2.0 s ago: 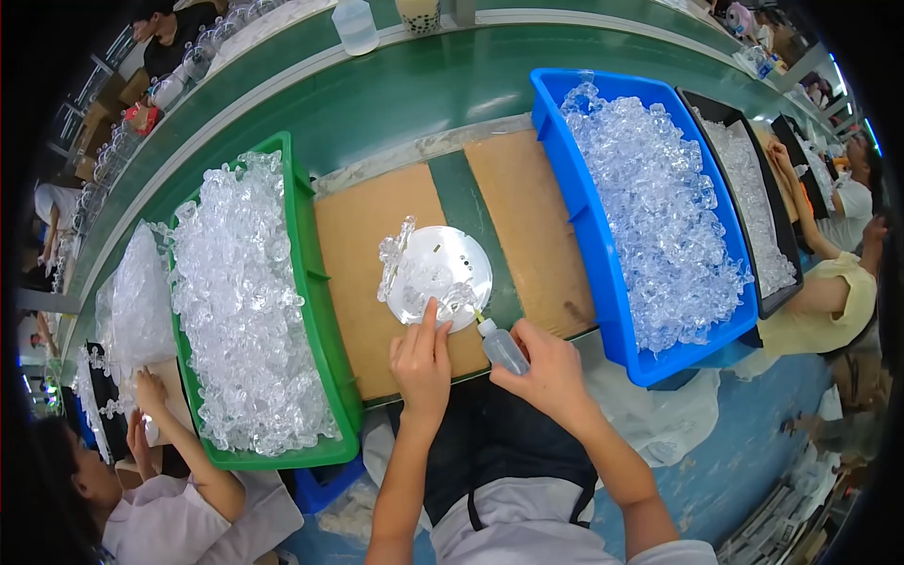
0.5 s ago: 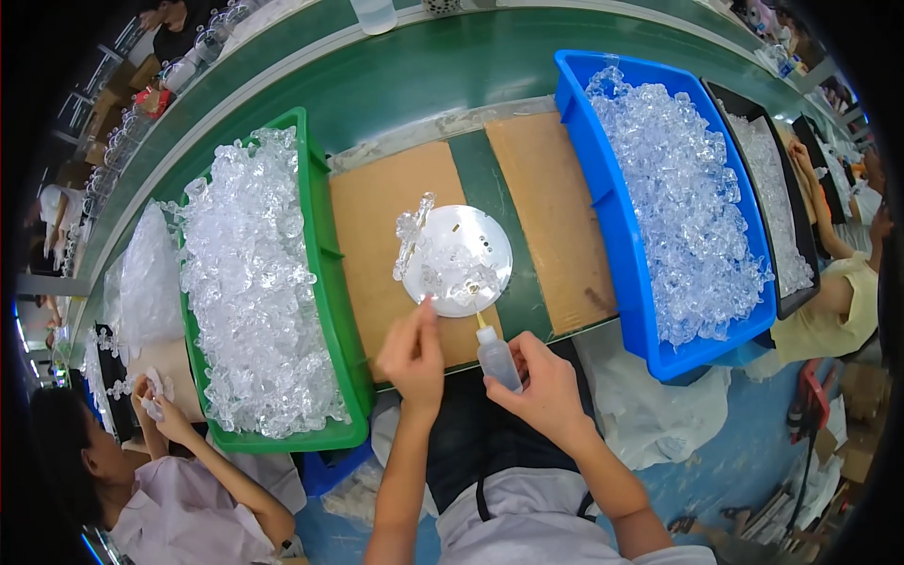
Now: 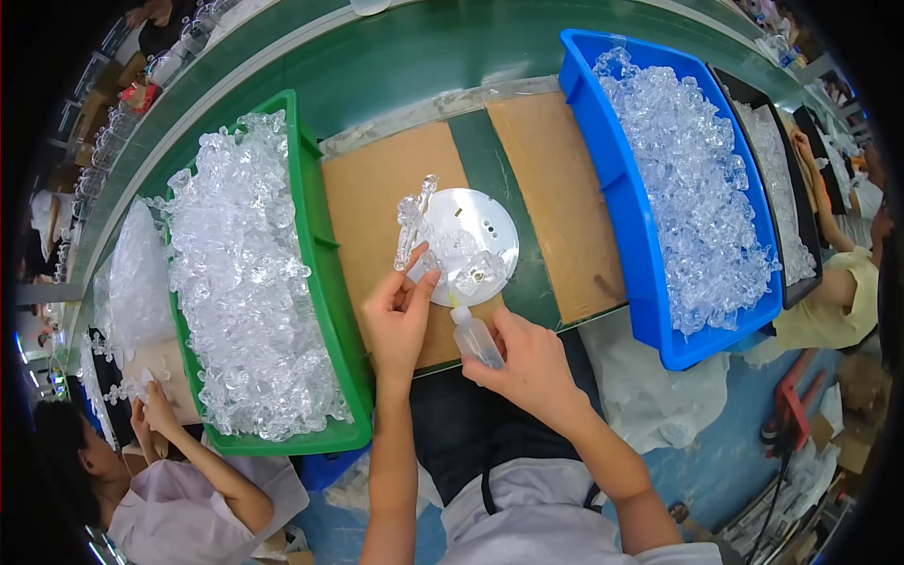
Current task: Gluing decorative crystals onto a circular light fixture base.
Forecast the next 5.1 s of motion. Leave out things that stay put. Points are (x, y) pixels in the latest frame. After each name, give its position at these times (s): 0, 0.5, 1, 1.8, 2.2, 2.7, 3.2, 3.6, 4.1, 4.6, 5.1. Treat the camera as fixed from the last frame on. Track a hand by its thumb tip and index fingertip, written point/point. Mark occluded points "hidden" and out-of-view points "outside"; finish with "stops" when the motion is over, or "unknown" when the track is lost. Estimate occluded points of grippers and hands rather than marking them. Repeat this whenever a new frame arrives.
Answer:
small glue bottle with yellow nozzle: (476, 339) (465, 339) (464, 337) (560, 213) stops
round silver base with clear cross: (463, 247) (463, 247) (463, 247) (463, 247) (464, 250) (441, 27) (742, 66) stops
large white plastic bag: (657, 391) (657, 391) (657, 391) (657, 391) (657, 391) (657, 391) (657, 391) (657, 391) (662, 361) (672, 374) (693, 380)
left hand: (436, 274)/(422, 249) (432, 275)/(418, 251) (435, 277)/(418, 250) (434, 318)/(417, 292) (438, 335)/(429, 315) (439, 339)/(433, 318) (419, 336)/(414, 312) (425, 365)/(426, 347) (573, 350)/(602, 307) (548, 315)/(543, 308) (561, 363)/(548, 366)
right hand: (472, 360)/(495, 336) (461, 359)/(487, 339) (458, 357)/(484, 338) (559, 262)/(584, 222) (453, 210)/(425, 205) outside (752, 405)/(760, 383) (609, 412)/(653, 391) (607, 326)/(605, 321) (615, 332)/(610, 337) (670, 365)/(667, 379)

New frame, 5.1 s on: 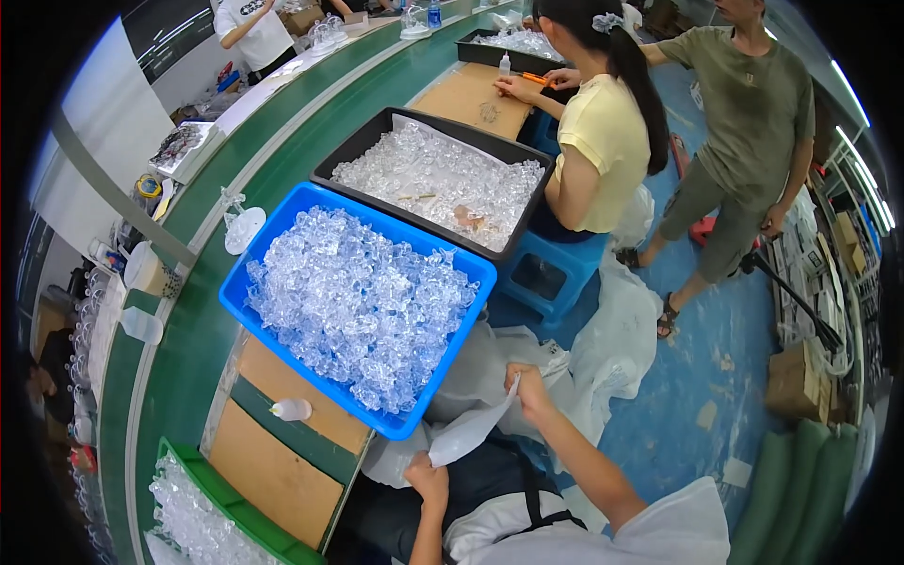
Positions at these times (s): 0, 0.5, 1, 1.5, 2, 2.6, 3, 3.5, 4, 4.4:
large white plastic bag: (494, 388) (511, 364) (518, 357) (511, 352) (508, 400) (528, 401) (548, 398) (512, 435) (517, 438) (462, 490)
left hand: (433, 449)/(430, 457) (426, 435)/(425, 439) (426, 398)/(418, 390) (423, 427)/(408, 415) (391, 496)/(381, 483) (395, 484)/(386, 469) (393, 488)/(384, 474) (405, 494)/(397, 481) (387, 502)/(377, 487) (366, 526)/(347, 512)
right hand: (508, 373)/(513, 384) (493, 362)/(494, 371) (496, 324)/(491, 328) (486, 376)/(501, 349) (554, 421)/(549, 413) (490, 436)/(480, 426) (620, 395)/(646, 375) (605, 438)/(615, 435) (617, 415)/(619, 408) (613, 384)/(619, 375)

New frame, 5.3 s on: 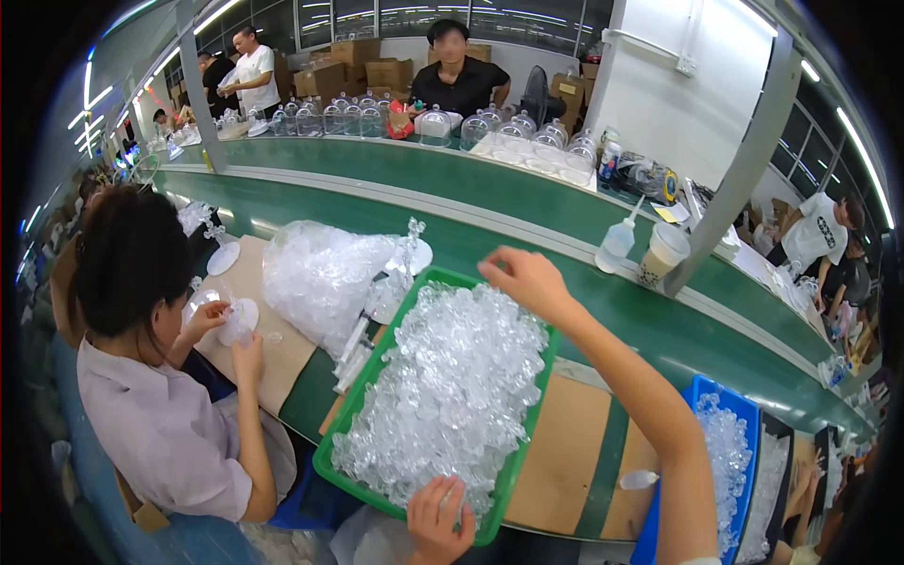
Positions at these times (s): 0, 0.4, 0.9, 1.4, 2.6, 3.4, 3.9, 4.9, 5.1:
round silver base with clear cross: (411, 256) (421, 263) (524, 247) (570, 419) (569, 449) stops
clear crystal ornament: hidden hidden hidden hidden (627, 434) (577, 458) (568, 458) (554, 453) (554, 453)
clear crystal ornament: hidden hidden hidden hidden hidden hidden hidden (720, 398) (720, 420)
left hand: (463, 509)/(458, 486) (468, 513)/(459, 495) (466, 506)/(460, 486) (511, 386)/(522, 357) (575, 474)/(581, 452) (563, 509)/(566, 477) (566, 509)/(568, 480) unknown
right hand: (482, 272)/(490, 266) (414, 239)/(423, 232) (552, 224)/(551, 204) (594, 384)/(587, 359) (631, 447)/(632, 426) (581, 465)/(584, 449) (561, 466)/(570, 454) (718, 403)/(726, 392) (715, 422)/(719, 415)

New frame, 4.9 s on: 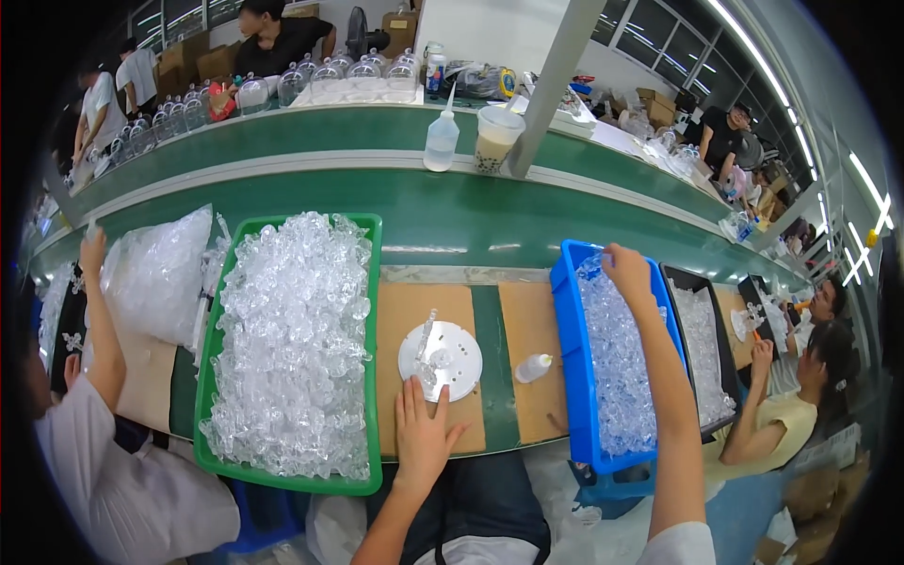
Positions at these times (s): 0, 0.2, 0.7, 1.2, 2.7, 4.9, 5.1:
small glue bottle with yellow nozzle: (533, 369) (533, 369) (533, 369) (533, 369) (488, 415) (463, 417) (461, 416)
clear crystal ornament: (435, 364) (435, 364) (430, 373) (427, 371) (419, 373) (424, 369) (426, 369)
clear crystal ornament: (605, 260) (605, 277) (461, 375) stops
right hand: (605, 266)/(610, 253) (602, 281)/(604, 273) (471, 373)/(473, 364) (465, 372)/(468, 364) (481, 429)/(488, 406) (449, 428)/(463, 412) (447, 430)/(460, 412)

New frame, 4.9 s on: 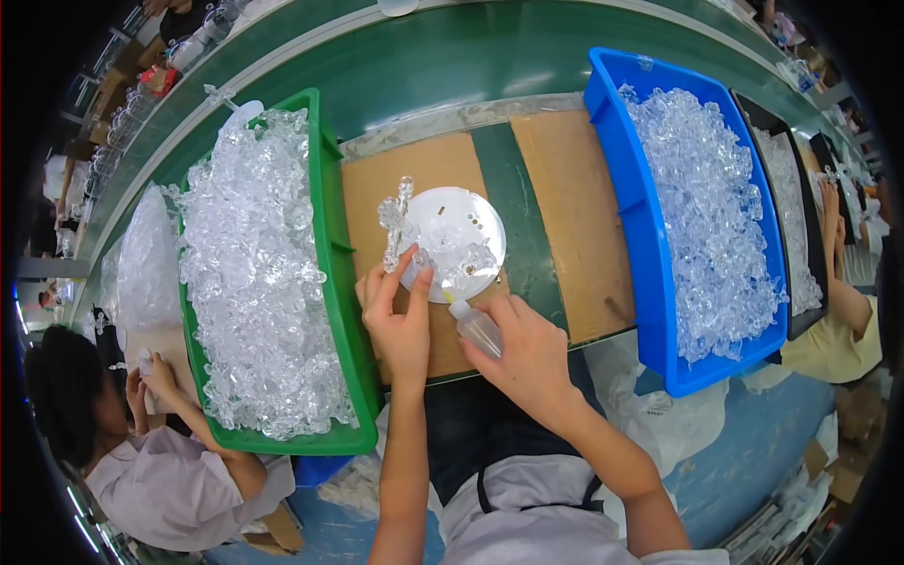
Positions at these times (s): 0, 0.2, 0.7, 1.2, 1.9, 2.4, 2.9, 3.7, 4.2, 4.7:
small glue bottle with yellow nozzle: (477, 329) (476, 328) (468, 331) (570, 236) (572, 223) (574, 214) stops
round silver base with clear cross: (452, 243) (452, 243) (452, 243) (452, 243) (395, 243) outside stops
round silver base with clear cross: (243, 117) (243, 117) (243, 117) (243, 117) (243, 117) (243, 117) (394, 174) (455, 252) stops
clear crystal ornament: hidden hidden hidden hidden hidden hidden hidden (351, 209) (496, 263) (458, 281)
left hand: (430, 273)/(414, 252) (428, 271)/(412, 249) (427, 273)/(411, 251) (431, 279)/(414, 256) (451, 339)/(440, 317) (447, 344)/(438, 319) (452, 338)/(437, 314) (462, 331)/(452, 291) (439, 310)/(435, 268) (475, 342)/(467, 310)
right hand: (471, 338)/(486, 313) (469, 339)/(482, 314) (464, 341)/(474, 315) (548, 255)/(580, 223) (449, 217)/(431, 214) (424, 12)/outside (453, 120)/(446, 107) (373, 236)/(359, 187) (487, 272)/(495, 256) (450, 291)/(469, 277)

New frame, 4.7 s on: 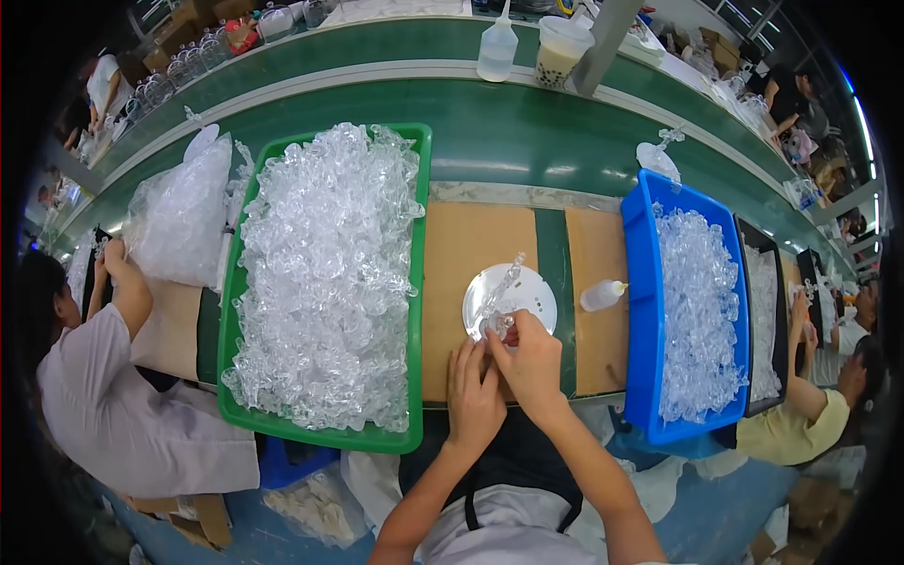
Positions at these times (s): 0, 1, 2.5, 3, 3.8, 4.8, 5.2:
small glue bottle with yellow nozzle: (602, 295) (602, 295) (602, 295) (602, 295) (602, 295) (545, 384) (555, 382)
left hand: (494, 381)/(496, 352) (499, 377)/(498, 338) (505, 355)/(507, 328) stops
right hand: (491, 333)/(508, 325) (503, 337)/(512, 326) (530, 329)/(535, 323) (532, 333)/(534, 329) (554, 337)/(563, 324) (533, 399)/(549, 384) (540, 393)/(557, 382)

